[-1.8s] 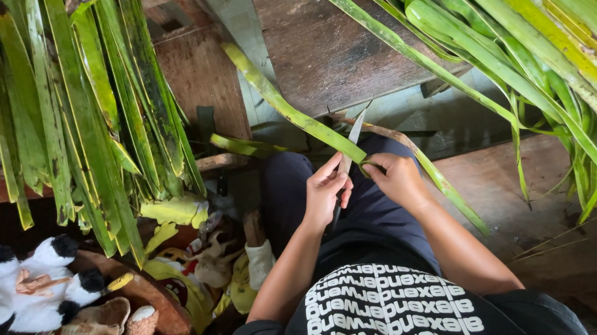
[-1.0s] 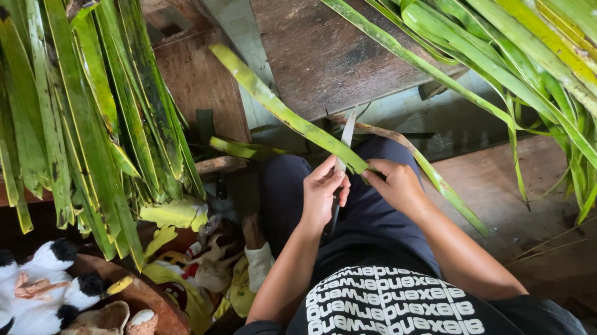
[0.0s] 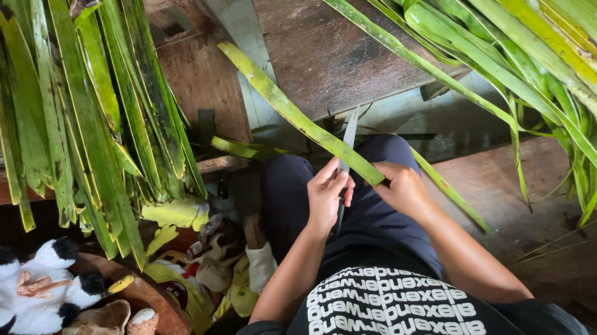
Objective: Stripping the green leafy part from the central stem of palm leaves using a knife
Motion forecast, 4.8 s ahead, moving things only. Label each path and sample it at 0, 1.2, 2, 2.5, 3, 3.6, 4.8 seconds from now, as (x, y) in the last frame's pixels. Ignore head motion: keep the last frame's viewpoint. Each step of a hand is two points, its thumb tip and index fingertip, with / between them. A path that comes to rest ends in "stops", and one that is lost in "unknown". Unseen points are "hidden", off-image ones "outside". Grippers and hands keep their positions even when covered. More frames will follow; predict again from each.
black-handled knife: (345, 160) (341, 160) (358, 167) (344, 166) (352, 167) (360, 169) (343, 162)
green palm leaf blade: (303, 124) (312, 125) (327, 134) (323, 136) (330, 129) (332, 133) (340, 137)
left hand: (346, 174)/(339, 153) (343, 175)/(333, 153) (357, 182)/(353, 162) (346, 176)/(339, 156) (353, 180)/(346, 157) (360, 182)/(352, 157) (346, 168)/(337, 148)
right hand: (375, 186)/(370, 174) (371, 183)/(364, 184) (368, 179)/(363, 176) (372, 185)/(367, 178) (365, 179)/(361, 173) (366, 177)/(366, 170) (377, 175)/(378, 167)

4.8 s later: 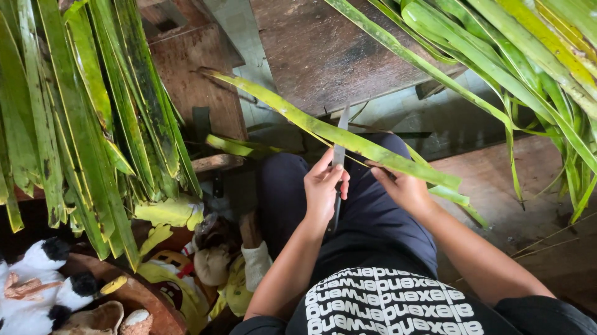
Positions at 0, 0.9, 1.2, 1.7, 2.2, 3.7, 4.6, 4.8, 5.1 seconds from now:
black-handled knife: (339, 160) (349, 170) (348, 170) (334, 162) (333, 164) (350, 160) (350, 161) (350, 160) (341, 154)
green palm leaf blade: (336, 135) (345, 152) (342, 153) (339, 146) (329, 140) (331, 146) (333, 140) (336, 149) (341, 158)
thin palm leaf midrib: (359, 162) (431, 178) (431, 182) (429, 183) hidden hidden hidden hidden (359, 165)
left hand: (342, 166)/(333, 146) (351, 175)/(345, 156) (351, 175)/(344, 156) (337, 166)/(326, 149) (337, 167)/(326, 150) (349, 178)/(340, 153) (350, 176)/(340, 152) (350, 175)/(342, 151) (342, 171)/(332, 149)
right hand: (374, 173)/(374, 165) (368, 172)/(372, 174) (371, 176)/(373, 178) (373, 172)/(376, 175) (381, 223)/(368, 197) (359, 170)/(356, 168) (362, 172)/(357, 168) (362, 168)/(359, 164) (367, 172)/(364, 168)

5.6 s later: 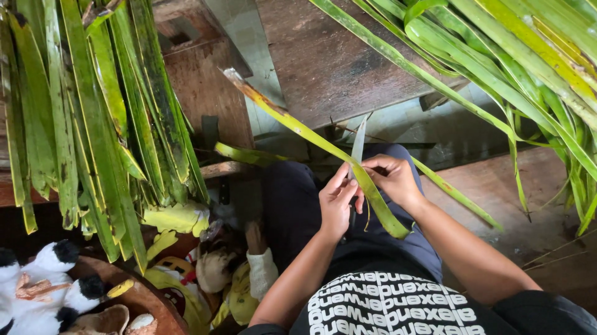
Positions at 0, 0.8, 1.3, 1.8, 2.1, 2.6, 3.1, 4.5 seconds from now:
black-handled knife: (354, 167) (345, 162) (344, 162) (353, 167) (347, 163) (354, 168) (350, 168) (338, 164)
green palm leaf blade: (350, 161) (356, 174) (363, 188) (376, 195) (376, 203) (384, 206) (385, 216) (399, 223)
thin palm leaf midrib: (362, 170) (360, 167) (359, 168) (403, 190) (433, 205) hidden hidden (422, 189)
left hand: (356, 183)/(346, 160) (346, 175)/(336, 153) (346, 175)/(336, 154) (355, 179)/(345, 157) (350, 176)/(338, 154) (356, 180)/(346, 159) (353, 179)/(343, 157) (341, 174)/(330, 153)

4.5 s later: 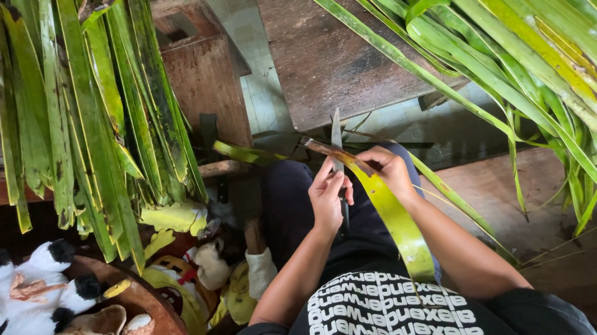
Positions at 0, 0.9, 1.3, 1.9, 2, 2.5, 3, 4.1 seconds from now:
black-handled knife: (338, 164) (337, 169) (328, 166) (306, 166) (304, 163) (323, 182) (335, 172) (345, 173)
green palm leaf blade: (399, 223) (441, 208) (441, 204) (364, 208) (354, 219) (395, 211) (395, 211) hidden
thin palm leaf midrib: (422, 189) (434, 192) (423, 188) (408, 183) (412, 185) (422, 188) (415, 192) (356, 168)
left hand: (341, 174)/(330, 153) (340, 177)/(329, 157) (332, 175)/(320, 156) (311, 171)/(297, 157) (310, 175)/(296, 165) (320, 207)/(309, 175) (338, 183)/(324, 152) (349, 185)/(338, 152)
right hand: (358, 165)/(357, 165) (346, 166)/(346, 162) (344, 167)/(344, 163) (346, 161)/(345, 160) (343, 159)/(343, 156) (342, 149)/(341, 144) (337, 166)/(336, 159) (353, 170)/(349, 165)

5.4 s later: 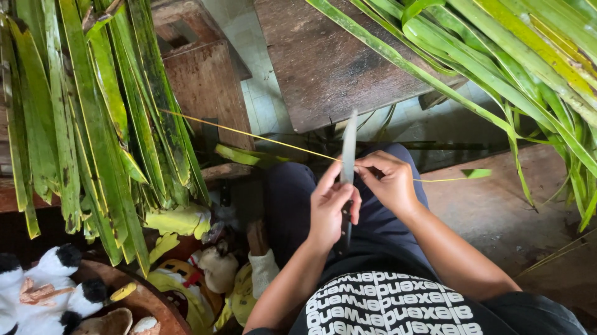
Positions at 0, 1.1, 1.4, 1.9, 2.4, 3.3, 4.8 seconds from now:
black-handled knife: (347, 173) (352, 174) (329, 165) (318, 160) (335, 167) (352, 180) (330, 168)
thin palm leaf midrib: (326, 157) (302, 128) (300, 137) (273, 130) (289, 121) stops
left hand: (351, 186)/(339, 155) (352, 189)/(345, 157) (332, 180)/(321, 149) (322, 173)/(308, 144) (337, 181)/(325, 152) (352, 193)/(347, 160) (330, 182)/(324, 154)
right hand: (359, 169)/(356, 166) (359, 166)/(354, 173) (358, 172)/(354, 178) (357, 181)/(352, 181) (358, 179)/(352, 179) (362, 180)/(353, 178) (361, 186)/(358, 195)

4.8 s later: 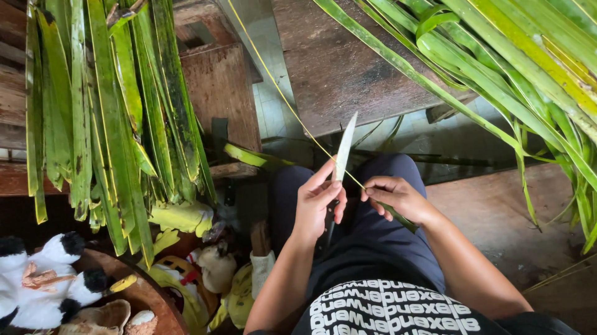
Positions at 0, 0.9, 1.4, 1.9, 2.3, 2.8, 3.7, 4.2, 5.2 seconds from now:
black-handled knife: (340, 171) (348, 175) (352, 178) (360, 180) (364, 182) (355, 176) (357, 178) (359, 178) (340, 169)
thin palm leaf midrib: (303, 126) (317, 126) (319, 144) (323, 142) (315, 139) (310, 134) (309, 134) (315, 147) (325, 152)
left hand: (339, 185)/(335, 157) (350, 185)/(343, 159) (355, 188)/(346, 161) (363, 191)/(354, 161) (366, 193)/(358, 161) (358, 188)/(348, 157) (359, 189)/(351, 158) (361, 190)/(354, 160) (343, 180)/(336, 153)
right hand: (369, 191)/(366, 200) (369, 189)/(363, 183) (372, 182)/(367, 180) (369, 175)/(365, 174) (373, 178)/(370, 180) (371, 178)/(368, 176) (365, 174)/(362, 171) (369, 176)/(369, 179) (370, 181)/(366, 178)

